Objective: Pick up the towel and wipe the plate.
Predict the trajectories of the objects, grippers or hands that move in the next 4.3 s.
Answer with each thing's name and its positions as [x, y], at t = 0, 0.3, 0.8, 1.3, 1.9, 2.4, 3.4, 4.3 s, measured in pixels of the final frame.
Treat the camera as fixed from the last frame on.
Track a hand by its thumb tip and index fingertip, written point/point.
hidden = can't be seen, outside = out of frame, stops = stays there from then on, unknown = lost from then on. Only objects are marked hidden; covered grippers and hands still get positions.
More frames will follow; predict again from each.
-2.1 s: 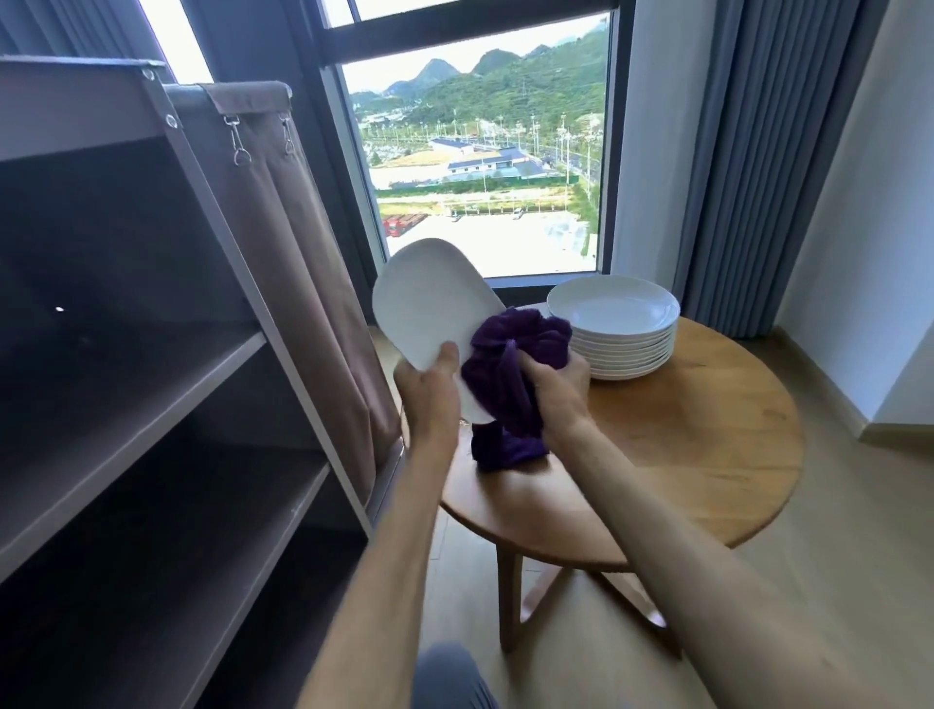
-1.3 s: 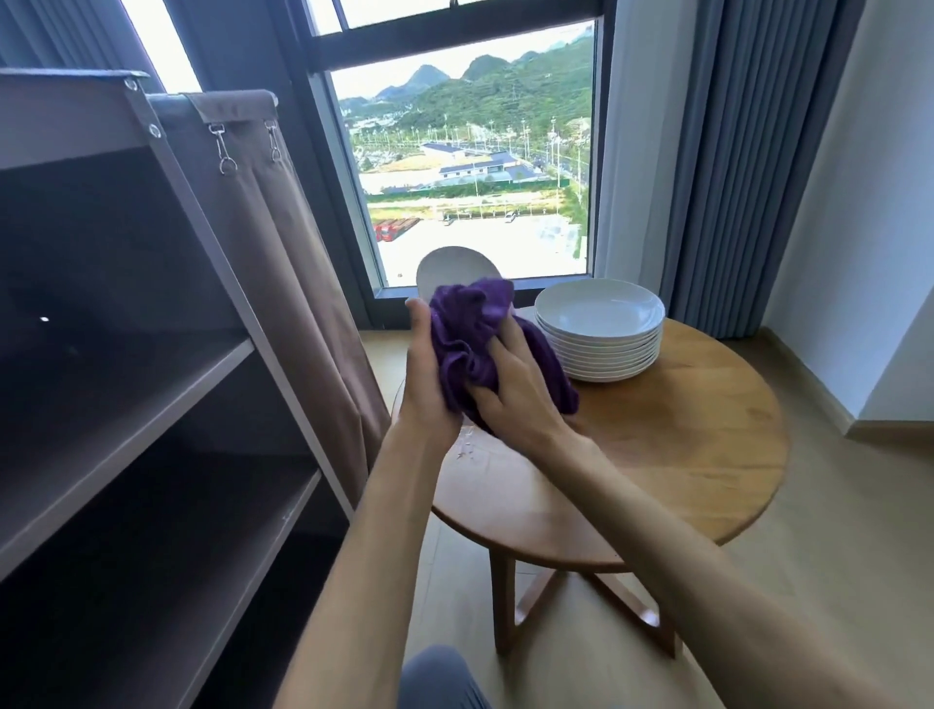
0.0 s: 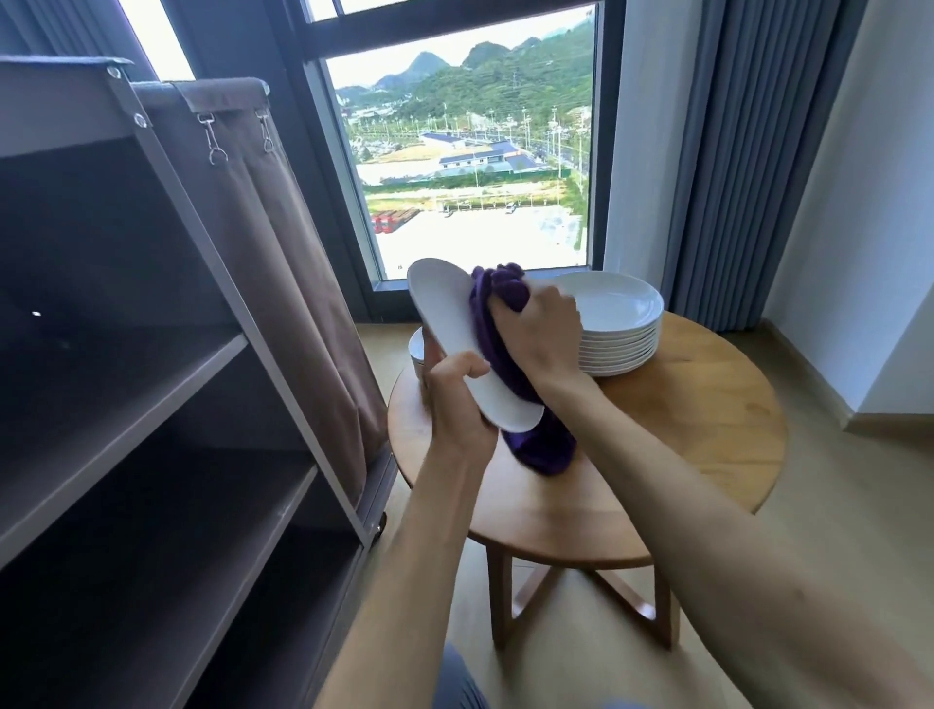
purple towel: [508, 348] [509, 346] [521, 339] [542, 349] [534, 295] [506, 283] [522, 274] [510, 258]
white oblong plate: [467, 344] [451, 325] [486, 294] [491, 347] [488, 366] [520, 390] [529, 368] [501, 377]
left hand: [489, 369]/[480, 318] [482, 353]/[464, 317] [474, 353]/[472, 336] [446, 351]/[458, 320] [467, 396]/[482, 387] [499, 302]/[552, 308] [516, 327]/[517, 304] [476, 310]/[508, 303]
right hand: [490, 287]/[505, 309] [496, 329]/[504, 318] [504, 334]/[510, 326] [536, 329]/[548, 319] [559, 235]/[527, 260] [519, 250]/[501, 271] [505, 258]/[507, 287] [490, 300]/[479, 283]

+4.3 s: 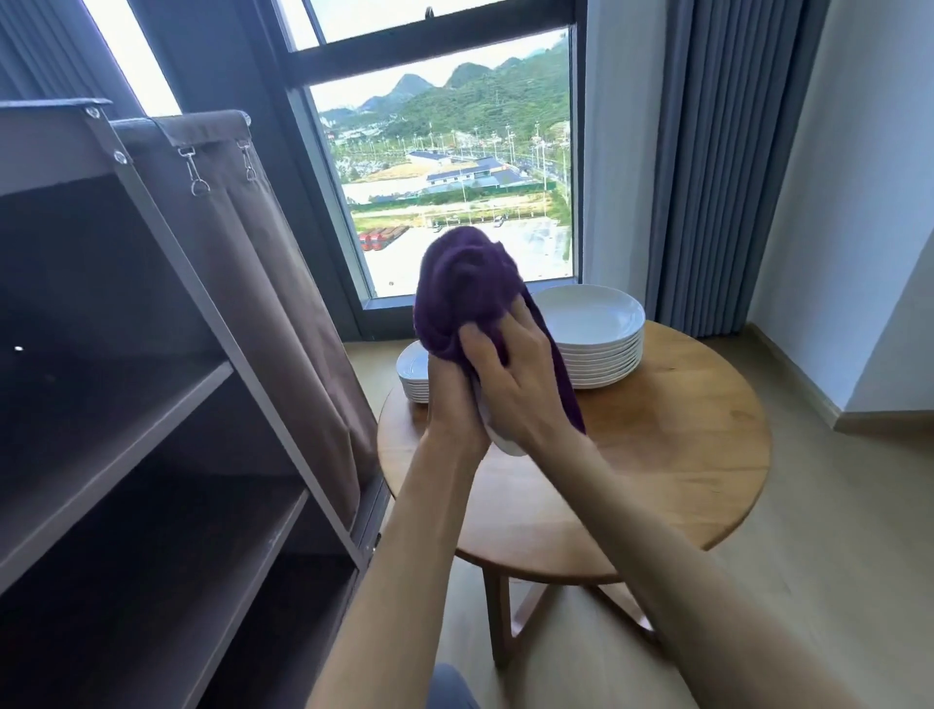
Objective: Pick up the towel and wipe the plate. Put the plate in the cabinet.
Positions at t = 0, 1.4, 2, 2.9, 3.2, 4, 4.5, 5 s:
purple towel: [467, 292] [514, 266] [522, 445] [545, 447] stops
white oblong plate: [485, 395] [504, 382] [443, 361] [449, 362] [391, 373] outside outside outside
left hand: [458, 330]/[489, 321] [506, 348]/[496, 314] [447, 342]/[431, 316] [472, 394]/[387, 335] [418, 420]/[294, 368] outside unknown
right hand: [468, 322]/[458, 304] [506, 289]/[495, 296] [532, 406]/[550, 436] [515, 364]/[505, 333] [472, 355]/[458, 326] outside outside outside

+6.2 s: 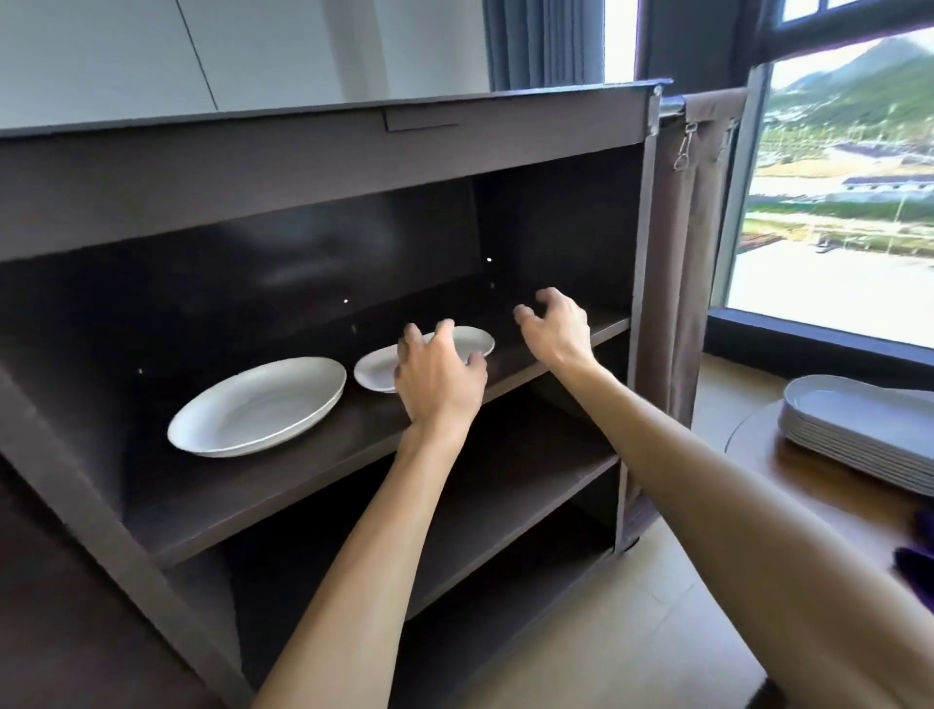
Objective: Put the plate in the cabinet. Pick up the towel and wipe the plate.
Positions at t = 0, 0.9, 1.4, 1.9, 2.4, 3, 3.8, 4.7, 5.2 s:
purple towel: [919, 563] [919, 563] [919, 563] [919, 563] [919, 563] outside outside outside outside
left hand: [471, 354]/[446, 328] outside outside outside [915, 396]/[932, 383] [841, 436]/[854, 429] [926, 466]/[886, 408] outside outside
right hand: [520, 305]/[540, 293] outside outside outside outside outside outside outside outside

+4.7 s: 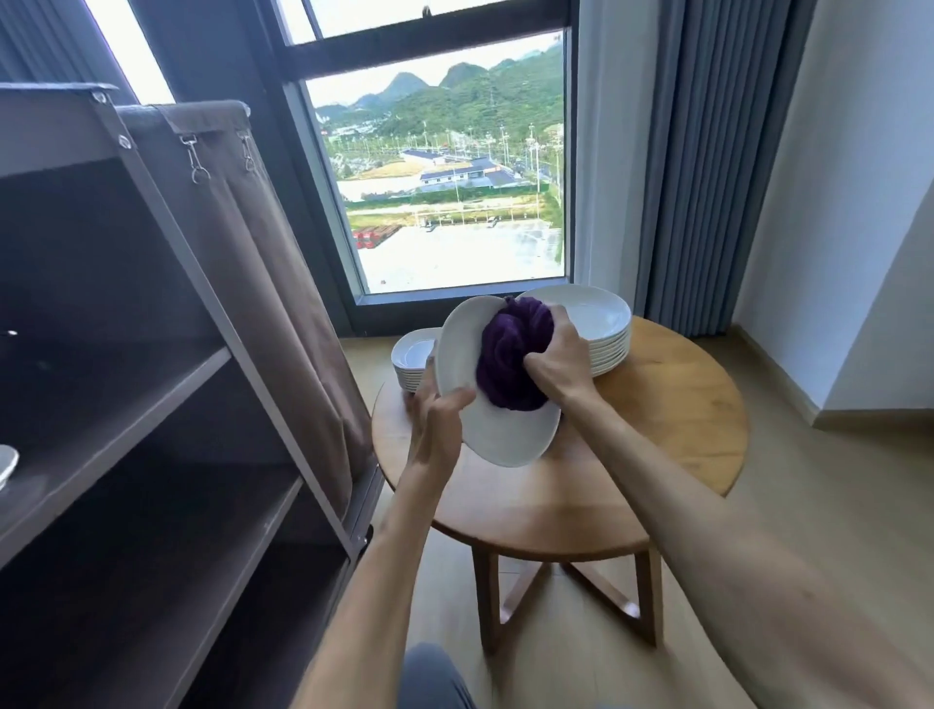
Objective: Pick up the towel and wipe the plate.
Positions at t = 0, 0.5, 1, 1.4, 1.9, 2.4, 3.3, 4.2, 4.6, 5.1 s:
purple towel: [514, 351] [496, 330] [510, 345] [500, 363] [553, 402] [520, 364] [513, 369] [527, 361] [547, 415] [499, 350]
white round plate: [496, 380] [499, 343] [512, 379] [504, 361] [525, 407] [516, 348] [507, 363] [535, 369] [493, 384] [523, 371]
left hand: [476, 389]/[469, 348] [439, 317]/[471, 320] [464, 354]/[481, 344] [438, 347]/[474, 341] [474, 393]/[483, 380] [447, 334]/[477, 341] [446, 354]/[464, 353] [473, 348]/[497, 334] [435, 377]/[444, 370] [459, 351]/[472, 338]
right hand: [527, 360]/[531, 319] [471, 352]/[468, 326] [507, 320]/[531, 319] [470, 363]/[469, 353] [554, 384]/[568, 376] [492, 365]/[492, 358] [474, 372]/[476, 368] [495, 357]/[493, 350] [530, 400]/[536, 393] [480, 329]/[481, 316]

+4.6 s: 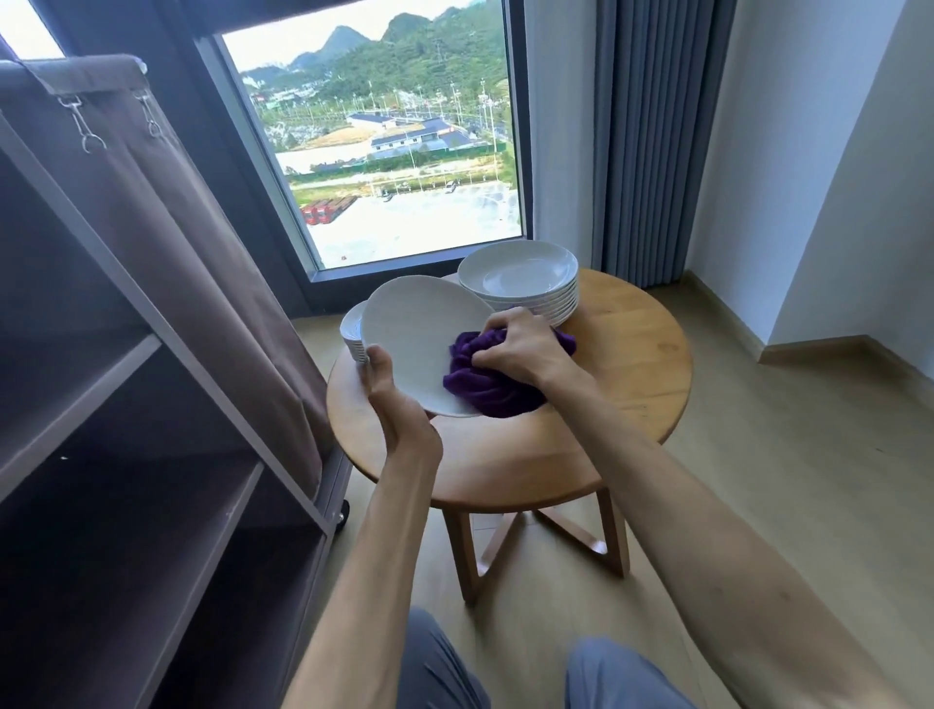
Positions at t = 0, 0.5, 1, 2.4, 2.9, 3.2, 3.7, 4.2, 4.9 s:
purple towel: [496, 371] [440, 309] [502, 355] [509, 355] [510, 348] [521, 329] [516, 353] [494, 334] [509, 336]
white round plate: [438, 345] [463, 328] [441, 331] [450, 333] [463, 313] [459, 314] [464, 334] [443, 290] [453, 302]
left hand: [375, 343]/[387, 336] [393, 313]/[409, 299] [379, 323]/[392, 308] [416, 349]/[413, 308] [438, 365]/[423, 328] [428, 330]/[403, 273] [415, 347]/[437, 300] [455, 353]/[444, 329] [453, 374]/[435, 334]
right hand: [477, 358]/[483, 351] [417, 288]/[417, 275] [490, 329]/[496, 320] [493, 354]/[503, 333] [494, 344]/[501, 338] [507, 325]/[515, 316] [502, 350]/[509, 341] [475, 329]/[488, 332] [488, 330]/[501, 330]

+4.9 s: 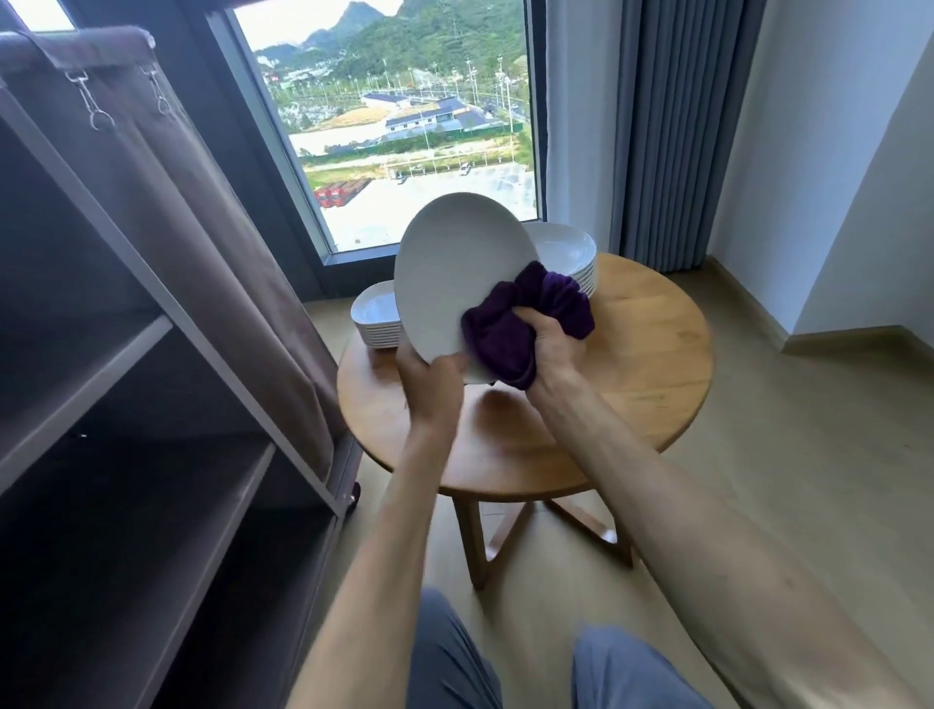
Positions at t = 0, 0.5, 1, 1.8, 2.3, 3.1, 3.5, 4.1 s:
purple towel: [522, 322] [512, 322] [507, 307] [553, 272] [543, 283] [529, 299] [471, 299] [490, 281]
white round plate: [466, 285] [466, 271] [435, 306] [449, 314] [444, 305] [435, 289] [449, 302] [449, 315]
left hand: [464, 360]/[446, 318] [452, 335]/[426, 303] [388, 279]/[386, 291] [397, 330]/[403, 311] unknown
right hand: [501, 315]/[514, 315] [492, 313]/[503, 315] [489, 307]/[505, 287] [545, 252]/[532, 246] unknown

